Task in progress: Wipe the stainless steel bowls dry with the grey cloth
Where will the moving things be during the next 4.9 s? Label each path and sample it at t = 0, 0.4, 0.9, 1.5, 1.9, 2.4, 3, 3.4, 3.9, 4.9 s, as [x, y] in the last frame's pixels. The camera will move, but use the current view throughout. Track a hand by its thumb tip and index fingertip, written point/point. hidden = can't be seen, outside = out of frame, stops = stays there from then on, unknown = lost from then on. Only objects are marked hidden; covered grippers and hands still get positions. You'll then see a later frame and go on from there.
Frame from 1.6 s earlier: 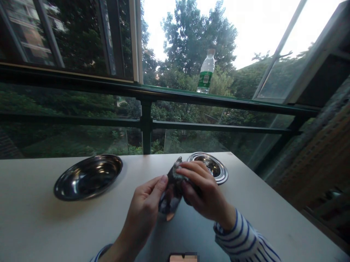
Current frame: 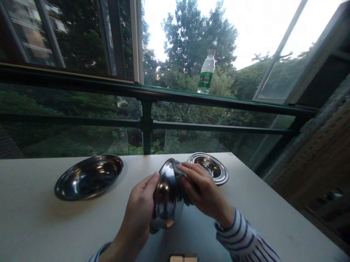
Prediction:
stainless steel bowl: [167, 194] [167, 191] [165, 180] [167, 180] [175, 190] [175, 189] [169, 181] [169, 187] [175, 191] [174, 190]
grey cloth: [183, 180] [183, 180] [172, 179] [173, 179] [191, 178] [186, 180] [170, 184] [181, 179] [185, 181] [177, 181]
left hand: [163, 173]/[168, 179] [163, 173]/[168, 180] [163, 171]/[171, 176] [162, 171]/[169, 172] [175, 181]/[181, 194] [172, 180]/[178, 191] [162, 174]/[166, 183] [163, 175]/[168, 184] [173, 181]/[179, 190] [173, 183]/[177, 189]
right hand: [182, 183]/[174, 171] [182, 182]/[175, 168] [171, 206]/[161, 195] [172, 209]/[162, 196] [191, 181]/[183, 168] [186, 190]/[178, 175] [172, 216]/[162, 200] [184, 191]/[177, 174] [190, 183]/[182, 170] [182, 202]/[174, 184]

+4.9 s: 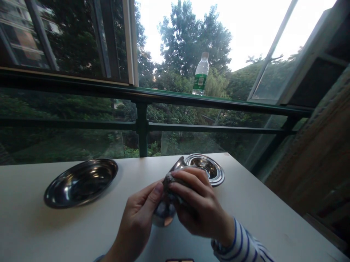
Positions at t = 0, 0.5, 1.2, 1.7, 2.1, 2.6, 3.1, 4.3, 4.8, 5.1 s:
stainless steel bowl: [168, 194] [167, 194] [164, 185] [169, 196] [165, 195] [168, 202] [163, 202] [169, 202] [168, 198] [166, 198]
grey cloth: [172, 184] [179, 184] [166, 186] [184, 181] [172, 189] [194, 188] [170, 188] [175, 183] [174, 185] [168, 187]
left hand: [167, 186]/[172, 192] [164, 182]/[167, 194] [157, 176]/[162, 179] [166, 183]/[169, 199] [164, 181]/[167, 193] [163, 180]/[167, 189] [163, 182]/[167, 191] [167, 186]/[170, 196] [165, 186]/[169, 195] [163, 184]/[167, 193]
right hand: [177, 205]/[168, 188] [179, 193]/[171, 178] [170, 216]/[158, 201] [183, 187]/[173, 178] [177, 199]/[167, 188] [192, 171]/[183, 167] [180, 195]/[169, 180] [181, 198]/[170, 185] [179, 198]/[170, 184] [174, 208]/[165, 191]

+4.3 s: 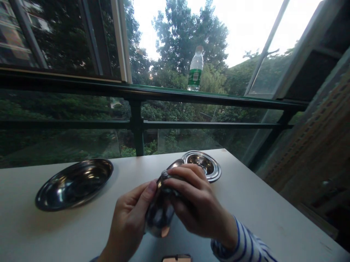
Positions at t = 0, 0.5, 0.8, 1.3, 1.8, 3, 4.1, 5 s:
stainless steel bowl: [162, 201] [162, 197] [160, 196] [162, 193] [158, 187] [167, 191] [164, 189] [161, 191]
grey cloth: [168, 181] [167, 184] [162, 185] [179, 175] [164, 180] [185, 176] [189, 175] [183, 178]
left hand: [160, 185]/[164, 195] [159, 185]/[163, 194] [157, 183]/[161, 192] [158, 176]/[163, 174] [155, 176]/[162, 174] [162, 183]/[168, 183] [154, 181]/[160, 179] [150, 174]/[153, 176]
right hand: [175, 196]/[164, 183] [173, 196]/[164, 183] [168, 206]/[158, 190] [181, 175]/[173, 164] [163, 215]/[153, 200] [185, 174]/[177, 164] [189, 165]/[180, 159] [179, 182]/[171, 167]

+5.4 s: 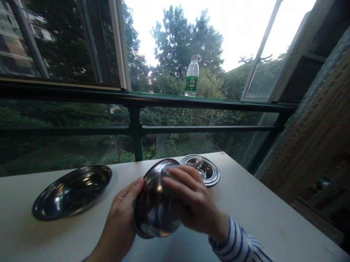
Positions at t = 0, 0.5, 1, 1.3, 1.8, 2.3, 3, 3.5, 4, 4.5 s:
stainless steel bowl: [159, 199] [160, 195] [159, 197] [163, 204] [159, 203] [156, 195] [160, 206] [159, 204] [162, 206] [153, 193]
grey cloth: [174, 186] [167, 185] [174, 184] [164, 188] [170, 183] [177, 172] [161, 187] [173, 181] [175, 175] [180, 169]
left hand: [148, 178]/[152, 182] [149, 179]/[151, 182] [150, 179]/[152, 182] [154, 185]/[155, 186] [149, 181]/[151, 181] [144, 178]/[144, 178] [152, 183]/[155, 184] [148, 180]/[148, 181] [146, 178]/[149, 180] [134, 176]/[142, 170]
right hand: [172, 198]/[162, 181] [161, 223]/[149, 203] [173, 193]/[165, 175] [167, 211]/[156, 189] [171, 196]/[162, 177] [177, 185]/[168, 168] [167, 203]/[156, 183] [172, 190]/[163, 172] [178, 181]/[170, 166] [181, 178]/[174, 161]

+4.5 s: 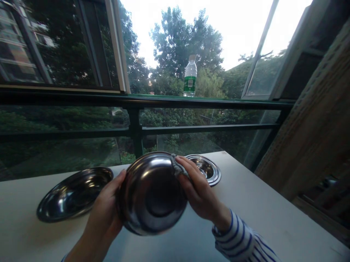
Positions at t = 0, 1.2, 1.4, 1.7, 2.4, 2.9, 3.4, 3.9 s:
stainless steel bowl: [154, 194] [154, 188] [158, 195] [159, 204] [159, 211] [163, 211] [161, 202] [154, 192]
grey cloth: [180, 170] [166, 198] [166, 196] [164, 190] [166, 190] [172, 196] [182, 180] [174, 188]
left hand: [135, 177]/[142, 171] [131, 177]/[137, 173] [136, 177]/[138, 176] [141, 179]/[144, 176] [142, 180]/[147, 178] [143, 182]/[149, 183] [136, 180]/[144, 175] [126, 178]/[130, 173]
right hand: [181, 179]/[173, 161] [145, 234]/[130, 221] [155, 228]/[137, 216] [163, 216]/[149, 197] [167, 211]/[154, 194] [156, 241]/[139, 224] [194, 193]/[179, 178] [188, 203]/[172, 190]

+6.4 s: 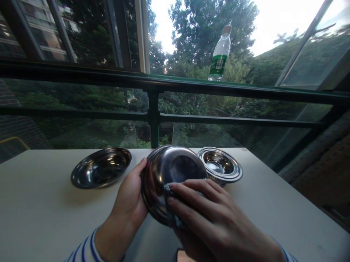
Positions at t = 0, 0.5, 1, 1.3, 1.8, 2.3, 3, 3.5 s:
stainless steel bowl: [174, 186] [179, 193] [181, 200] [179, 201] [181, 202] [181, 202] [180, 199] [185, 209]
grey cloth: [173, 202] [175, 186] [185, 192] [187, 184] [183, 184] [193, 169] [198, 166] [190, 176]
left hand: [151, 161]/[161, 160] [159, 164]/[168, 161] [163, 167]/[169, 168] [165, 168]/[168, 171] [169, 169]/[172, 173] [168, 169]/[170, 175] [167, 167]/[171, 172] [170, 168]/[174, 173]
right hand: [181, 222]/[168, 200] [175, 216]/[166, 197] [181, 212]/[170, 194] [187, 198]/[176, 182] [183, 199]/[172, 186] [194, 183]/[183, 168] [199, 181]/[188, 166] [196, 189]/[182, 175]

